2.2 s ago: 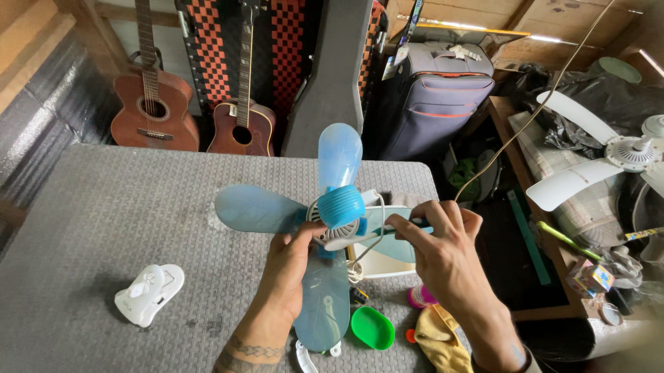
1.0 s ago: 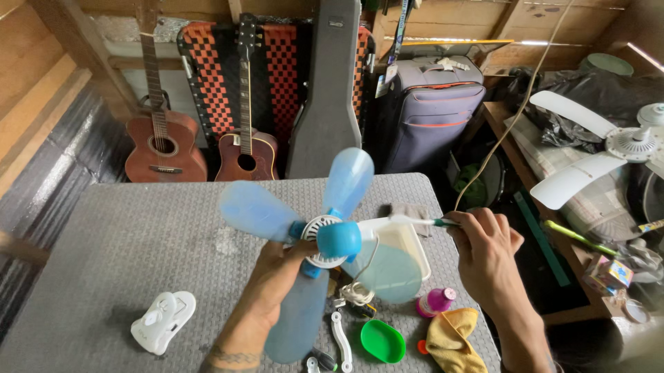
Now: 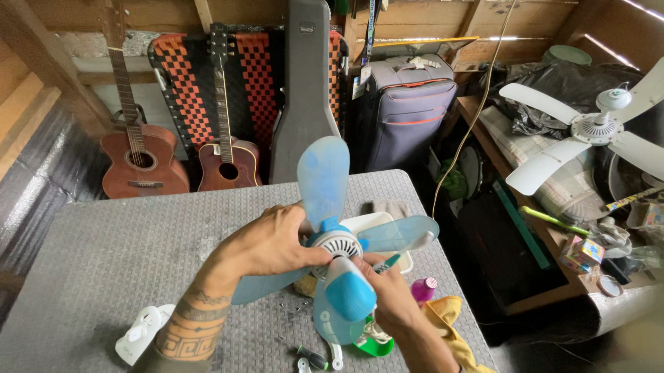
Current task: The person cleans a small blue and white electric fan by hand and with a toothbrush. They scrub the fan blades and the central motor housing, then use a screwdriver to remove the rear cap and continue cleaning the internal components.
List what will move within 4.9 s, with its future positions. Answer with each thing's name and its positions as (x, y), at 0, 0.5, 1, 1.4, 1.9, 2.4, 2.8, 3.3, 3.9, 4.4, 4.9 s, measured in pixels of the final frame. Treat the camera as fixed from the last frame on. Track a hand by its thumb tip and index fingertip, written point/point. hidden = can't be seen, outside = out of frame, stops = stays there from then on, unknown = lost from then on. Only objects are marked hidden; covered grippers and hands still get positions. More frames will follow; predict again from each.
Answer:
small blue and white electric fan: (335, 253) (355, 239) (335, 257) (327, 272) (322, 276) (325, 263) (322, 261) (330, 267) (326, 267) stops
white and teal toothbrush: (392, 260) (407, 261) (380, 269) (380, 289) (382, 262) (372, 274) (375, 277) (383, 263) (384, 252) (381, 256) (375, 265)
left hand: (325, 259)/(307, 228) (305, 257)/(296, 267) (323, 266)/(331, 256) (314, 279)/(313, 260) (312, 276)/(316, 269) (315, 266)/(316, 254) (312, 264)/(313, 252) (322, 271)/(322, 265) (323, 268)/(316, 269) (319, 265)/(312, 266) (317, 268)/(310, 265)
right hand: (354, 258)/(339, 261) (363, 257)/(354, 252) (347, 276)/(338, 276) (370, 306)/(360, 290) (394, 272)/(389, 256) (379, 287)/(379, 266) (379, 287)/(382, 268) (395, 274)/(391, 253) (403, 263)/(395, 240) (396, 268)/(386, 247) (394, 277)/(378, 256)

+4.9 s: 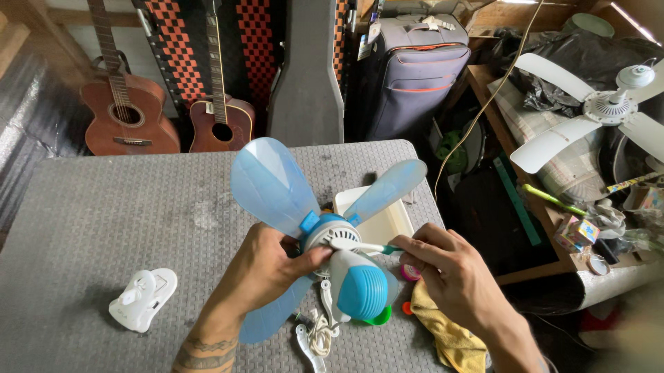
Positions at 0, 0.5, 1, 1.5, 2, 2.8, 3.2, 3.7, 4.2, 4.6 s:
small blue and white electric fan: (334, 248) (341, 255) (340, 257) (335, 249) (330, 239) (317, 234) (307, 227) (314, 230) (324, 233) (328, 237)
white and teal toothbrush: (388, 249) (375, 249) (385, 240) (385, 235) (381, 232) (389, 233) (386, 239) (376, 255) (391, 240) (400, 235)
left hand: (331, 251)/(319, 245) (341, 261)/(332, 247) (335, 257)/(326, 247) (328, 251)/(324, 246) (321, 240)/(320, 226) (309, 235)/(309, 213) (299, 227)/(300, 215) (302, 232)/(304, 216) (313, 238)/(314, 222) (319, 241)/(316, 212)
right hand: (407, 263)/(393, 239) (402, 260)/(381, 237) (404, 252)/(391, 230) (401, 252)/(391, 228) (396, 247)/(389, 225) (399, 245)/(393, 223) (393, 254)/(390, 230) (381, 269)/(381, 243) (404, 259)/(403, 233) (410, 253)/(410, 227)

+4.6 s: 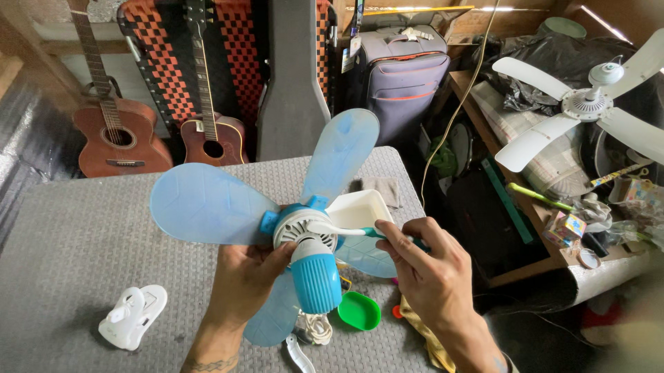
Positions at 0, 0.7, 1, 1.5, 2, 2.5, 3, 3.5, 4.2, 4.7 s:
small blue and white electric fan: (305, 239) (311, 232) (320, 232) (320, 226) (309, 215) (303, 203) (300, 207) (282, 204) (266, 194) (266, 184)
white and teal toothbrush: (370, 232) (370, 248) (370, 235) (373, 227) (379, 215) (364, 252) (362, 247) (341, 244) (322, 225) (300, 226)
left hand: (295, 244)/(292, 216) (300, 237)/(293, 211) (311, 236)/(308, 217) (314, 233)/(305, 207) (300, 219)/(291, 193) (295, 218)/(288, 206) (296, 225)/(289, 212) (279, 221)/(271, 206) (254, 210)/(262, 197) (251, 195)/(252, 183)
right hand: (381, 249)/(378, 224) (383, 263)/(374, 244) (387, 250)/(376, 227) (387, 241)/(375, 221) (391, 227)/(385, 208) (370, 267)/(371, 247) (369, 261)/(368, 241) (346, 261)/(350, 240) (327, 242)/(330, 224) (304, 243)/(306, 224)

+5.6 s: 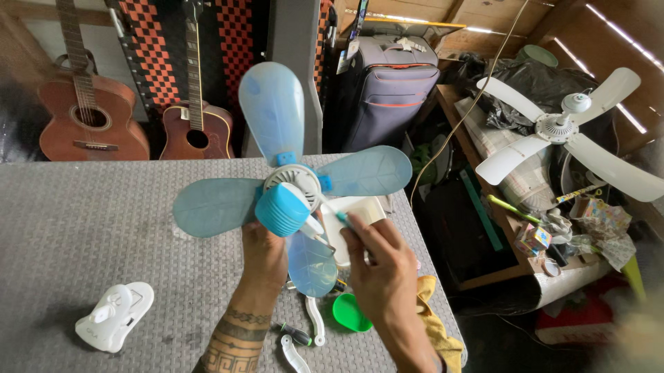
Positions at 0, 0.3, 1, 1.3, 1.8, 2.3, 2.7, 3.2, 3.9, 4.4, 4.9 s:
small blue and white electric fan: (292, 193) (297, 194) (290, 198) (305, 205) (318, 213) (320, 216) (304, 204) (310, 202) (311, 209) (276, 220) (198, 250)
white and teal toothbrush: (341, 217) (337, 220) (356, 229) (359, 217) (365, 225) (376, 225) (374, 241) (360, 255) (356, 251) (375, 256) (318, 312)
left hand: (281, 202)/(296, 195) (288, 204)/(306, 200) (280, 200)/(293, 192) (298, 209)/(300, 188) (307, 217)/(310, 198) (308, 218)/(312, 196) (289, 204)/(299, 200) (288, 200)/(312, 204) (294, 209)/(307, 216) (264, 221)/(274, 223) (186, 250)/(196, 247)
right hand: (344, 233)/(348, 216) (341, 239)/(344, 220) (361, 245)/(364, 226) (364, 234)/(368, 215) (372, 242)/(373, 220) (385, 240)/(385, 218) (379, 255)/(382, 234) (358, 273)/(365, 254) (358, 269)/(362, 250) (380, 272)/(382, 260) (320, 330)/(328, 319)

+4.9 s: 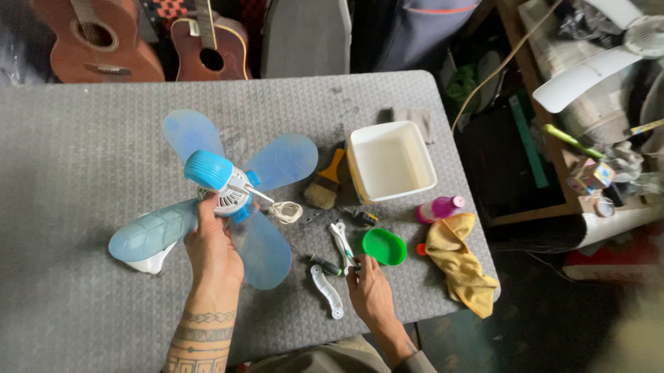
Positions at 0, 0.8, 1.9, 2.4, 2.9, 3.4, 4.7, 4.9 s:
small blue and white electric fan: (226, 193) (203, 200) (250, 196) (265, 205) (295, 196) (324, 188) (338, 194) (359, 197)
white and teal toothbrush: (349, 254) (347, 269) stops
left hand: (213, 193)/(223, 189) (188, 201)/(202, 199) (236, 204)/(244, 195) (247, 209)/(260, 202) (284, 206)/(284, 191) (310, 194)/(314, 188) (285, 174)/(311, 162) (309, 172)/(337, 161)
right hand: (350, 270)/(358, 260) (317, 212)/(315, 204) (315, 193)/(316, 185) (306, 191)/(309, 184) (356, 228)/(339, 215) (371, 204)/(346, 201) (378, 257)/(383, 256) (393, 246)/(413, 189)

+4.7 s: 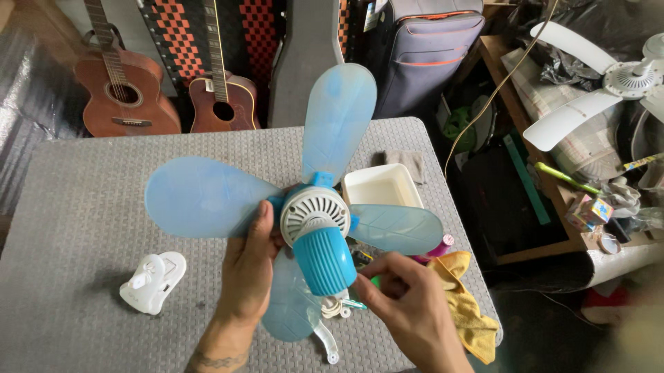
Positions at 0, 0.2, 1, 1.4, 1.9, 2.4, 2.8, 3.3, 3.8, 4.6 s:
small blue and white electric fan: (315, 221) (332, 224) (365, 239) (378, 231) (371, 219) (371, 213) (368, 224) (358, 224) (365, 246) (369, 225)
left hand: (263, 203)/(291, 192) (282, 201)/(312, 191) (331, 207)/(340, 228) (328, 214)/(347, 220) (317, 235)/(328, 194) (318, 225)/(331, 187) (315, 223)/(332, 195) (300, 194)/(332, 182) (337, 201)/(353, 205) (317, 187)/(349, 183)
right hand: (356, 283)/(364, 282) (366, 271)/(382, 215) (371, 275)/(376, 218) (365, 265)/(392, 225) (363, 255)/(379, 236) (380, 252)/(395, 208) (387, 248)/(402, 214) (379, 262)/(400, 208) (398, 275)/(396, 240) (389, 254)/(423, 202)

